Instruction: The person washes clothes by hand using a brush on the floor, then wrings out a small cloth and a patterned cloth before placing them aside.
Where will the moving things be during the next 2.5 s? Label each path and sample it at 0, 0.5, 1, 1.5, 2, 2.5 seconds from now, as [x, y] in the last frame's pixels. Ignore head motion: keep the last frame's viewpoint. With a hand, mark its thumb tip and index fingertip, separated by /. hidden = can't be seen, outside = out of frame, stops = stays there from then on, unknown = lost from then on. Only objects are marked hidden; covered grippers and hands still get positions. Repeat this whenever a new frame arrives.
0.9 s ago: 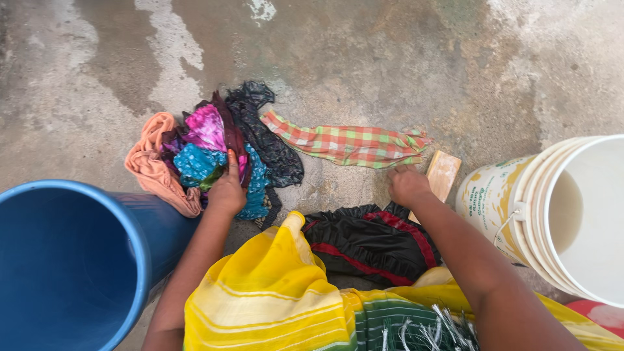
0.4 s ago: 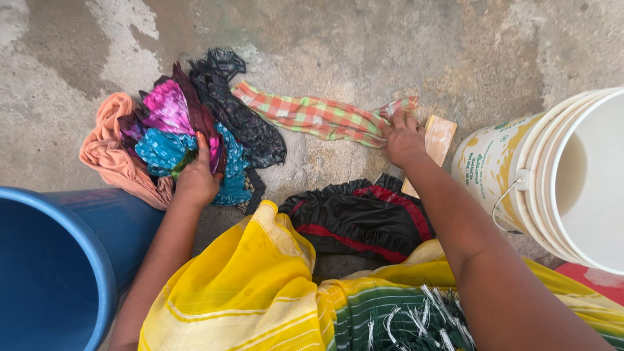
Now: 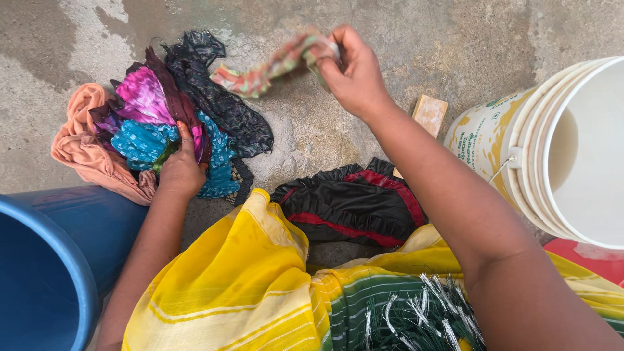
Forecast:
orange and green checked cloth: [281, 63] [303, 55] stops
left hand: [204, 168]/[173, 122] [207, 168]/[174, 124] [206, 166]/[172, 125] [208, 169]/[176, 129] [207, 146]/[201, 127] [237, 153]/[237, 142]
right hand: [320, 60]/[328, 54] [342, 149]/[348, 136] [323, 242]/[302, 194] [322, 205]/[308, 190] [332, 234]/[301, 210] [326, 237]/[303, 211]

